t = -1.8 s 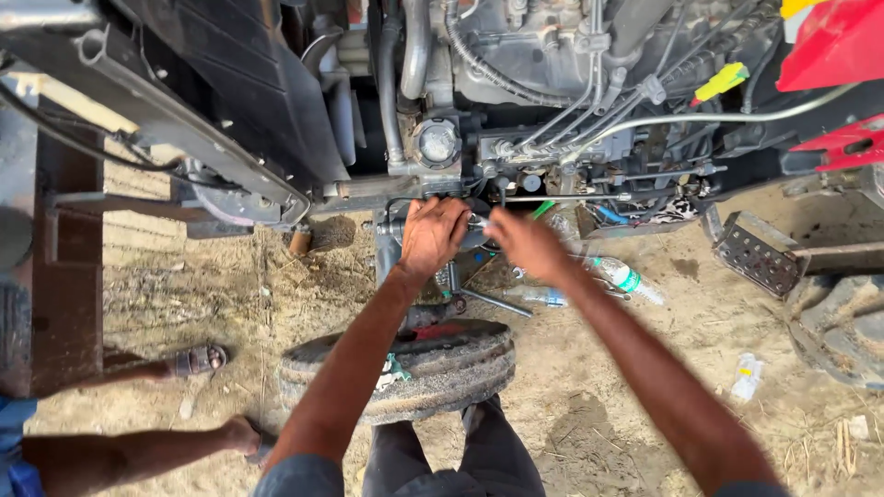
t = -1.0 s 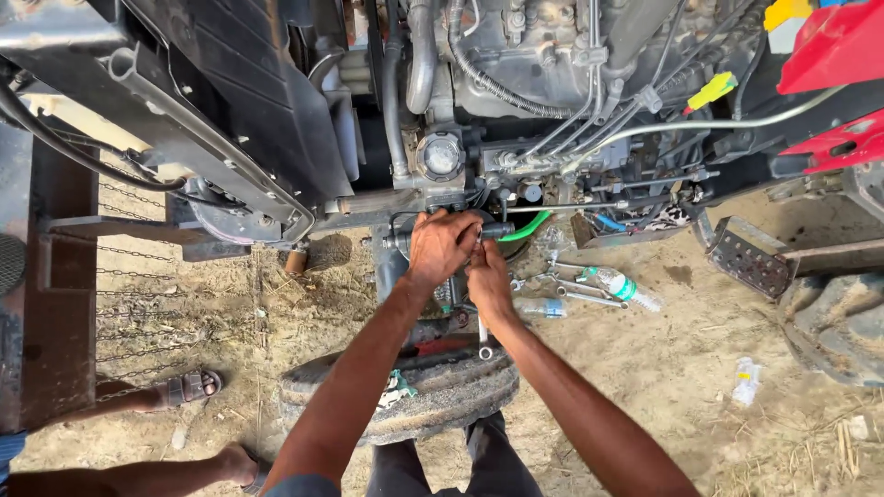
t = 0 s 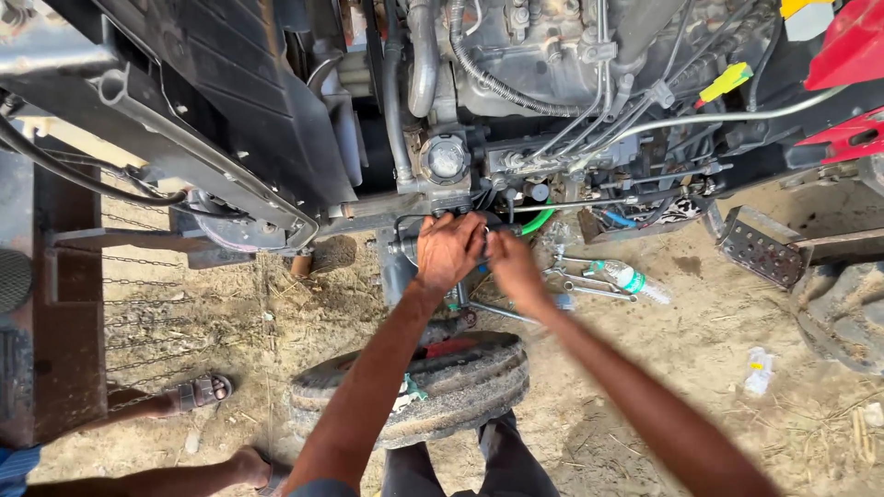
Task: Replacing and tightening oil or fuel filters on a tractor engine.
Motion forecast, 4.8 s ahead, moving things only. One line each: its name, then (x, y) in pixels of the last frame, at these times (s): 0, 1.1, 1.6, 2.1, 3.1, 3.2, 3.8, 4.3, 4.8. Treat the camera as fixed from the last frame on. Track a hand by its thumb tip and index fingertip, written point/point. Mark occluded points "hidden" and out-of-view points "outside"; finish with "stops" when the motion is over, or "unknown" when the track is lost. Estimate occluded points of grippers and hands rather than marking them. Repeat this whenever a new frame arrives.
silver double ring spanner: (517, 280) (498, 296) (513, 279) (534, 235) (527, 273) (543, 240) (542, 238) (519, 279) (517, 280)
right hand: (480, 241)/(486, 256) (489, 238)/(478, 257) (483, 233)/(478, 253) (482, 224)/(497, 227) (496, 243)/(496, 261) (500, 227)/(515, 245) (502, 226)/(517, 243) (498, 256)/(511, 267) (507, 252)/(507, 273)

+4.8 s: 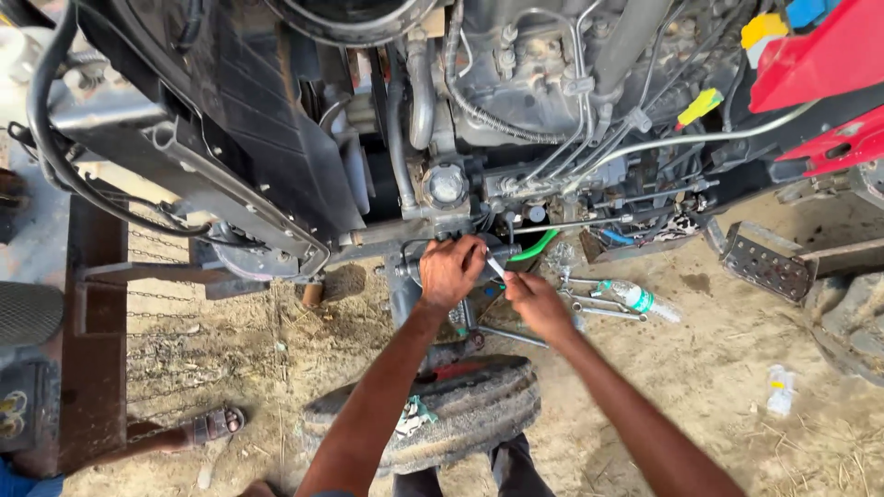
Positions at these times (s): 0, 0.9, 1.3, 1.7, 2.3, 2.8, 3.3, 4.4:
silver double ring spanner: (525, 295) (526, 296) (550, 253) (547, 241) (546, 256) (546, 234) (550, 234) (560, 253)
right hand: (514, 269)/(515, 290) (504, 273)/(512, 283) (518, 248)/(531, 262) (508, 245)/(524, 240) (506, 246)/(524, 249) (577, 247)/(573, 245) (566, 253)/(572, 231) (594, 246)/(571, 248)

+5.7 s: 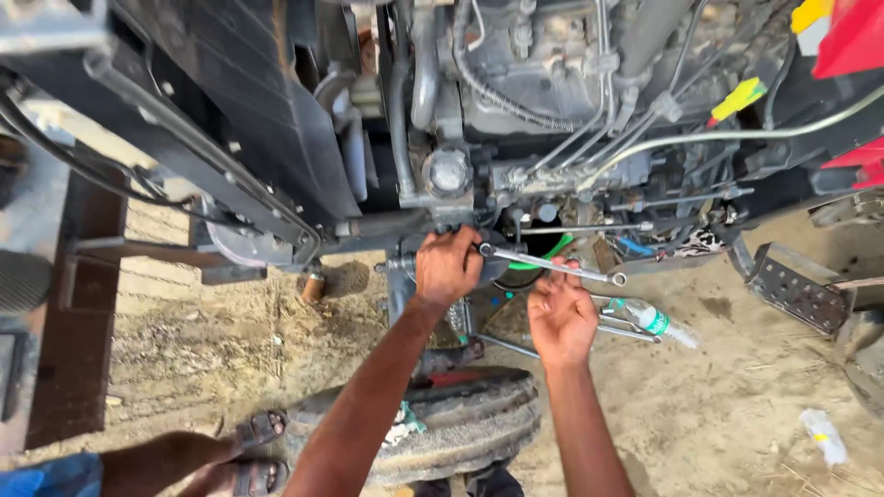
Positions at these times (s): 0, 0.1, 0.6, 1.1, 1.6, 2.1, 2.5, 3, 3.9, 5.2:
silver double ring spanner: (551, 265) (551, 264) (543, 228) (547, 233) (553, 239) (542, 228) (507, 257) (494, 239) (497, 276) (493, 275)
left hand: (471, 249)/(475, 240) (476, 249)/(476, 242) (482, 247)/(475, 246) (470, 250)/(472, 243) (470, 248)/(471, 238) (468, 245)/(473, 239) (435, 247)/(432, 246) (429, 256)/(425, 246) (417, 243)/(420, 238) (423, 244)/(417, 221)
right hand: (567, 291)/(574, 265) (574, 264)/(572, 263) (566, 213)/(544, 222) (567, 246)/(570, 224) (569, 261)/(571, 230) (579, 214)/(565, 216) (527, 248)/(511, 251) (517, 240)/(518, 228) (515, 298)/(527, 275) (495, 301)/(507, 275)

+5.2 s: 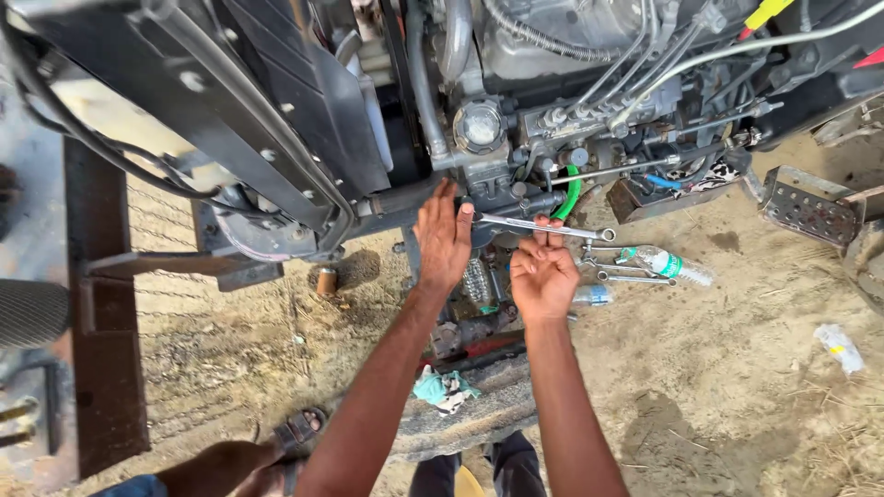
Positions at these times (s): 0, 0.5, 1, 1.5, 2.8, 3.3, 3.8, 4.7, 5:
silver double ring spanner: (543, 226) (544, 230) (542, 189) (546, 185) (544, 180) (578, 178) (580, 170) (560, 177) (553, 176)
left hand: (468, 205)/(454, 184) (472, 202)/(462, 182) (484, 211)/(474, 191) (486, 198)/(468, 176) (492, 190)/(483, 182) (523, 186)/(519, 186) (503, 178)/(500, 180) (505, 188)/(488, 189) (496, 187)/(486, 190)
right hand: (548, 252)/(557, 225) (578, 230)/(557, 226) (570, 166)/(558, 167) (570, 199)/(565, 172) (564, 173)/(552, 173) (596, 167)/(586, 174) (577, 197)/(580, 168) (578, 176)/(576, 167) (584, 184)/(580, 174)

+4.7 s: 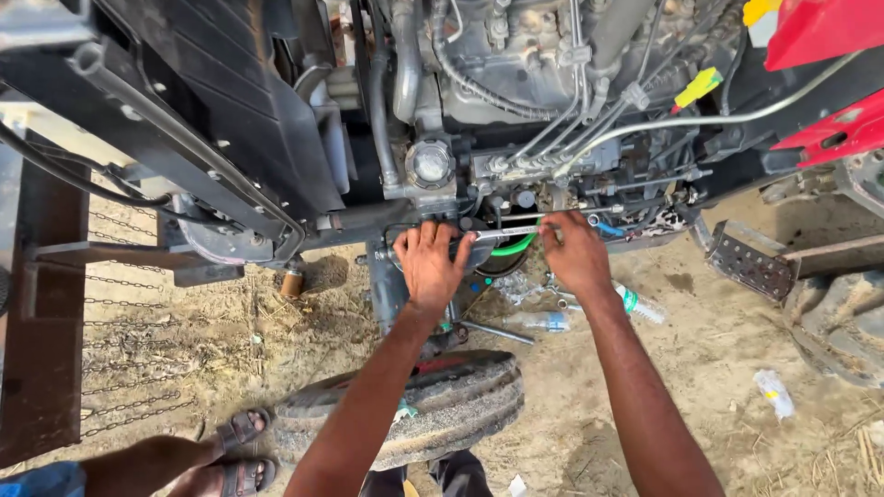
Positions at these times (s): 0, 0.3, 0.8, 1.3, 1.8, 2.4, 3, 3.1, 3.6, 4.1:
silver double ring spanner: (532, 229) (526, 225) (541, 232) (543, 227) (544, 234) (506, 237) (496, 226) (499, 228) (494, 251) (500, 248)
left hand: (472, 236)/(454, 236) (462, 234)/(452, 235) (461, 247)/(462, 234) (466, 243)/(464, 229) (467, 246)/(465, 229) (437, 229)/(434, 228) (426, 233)/(415, 218) (430, 233)/(409, 209) (429, 228)/(409, 200) (431, 228)/(416, 210)
right hand: (549, 230)/(549, 220) (556, 238)/(553, 226) (570, 248)/(573, 224) (568, 244)/(571, 218) (580, 236)/(573, 231) (538, 228)/(520, 232) (526, 240)/(530, 215) (526, 239)/(528, 217) (526, 277)/(531, 252) (543, 245)/(520, 243)

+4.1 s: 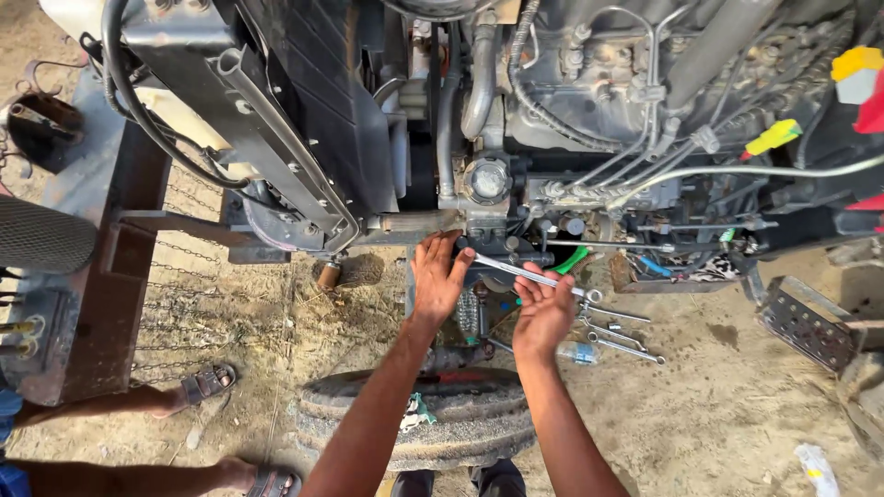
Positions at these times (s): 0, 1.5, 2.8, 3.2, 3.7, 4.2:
silver double ring spanner: (530, 276) (529, 251) (573, 264) (574, 263) (568, 273) (565, 281)
left hand: (469, 248)/(458, 230) (467, 243)/(452, 217) (502, 243)/(504, 236) (507, 244)/(502, 243) (452, 248)/(442, 230) (447, 258)/(420, 233)
right hand: (572, 280)/(550, 274) (560, 252)/(560, 244) (597, 289)/(607, 267) (571, 275)/(565, 286) (541, 257)/(547, 269) (541, 270)/(537, 278)

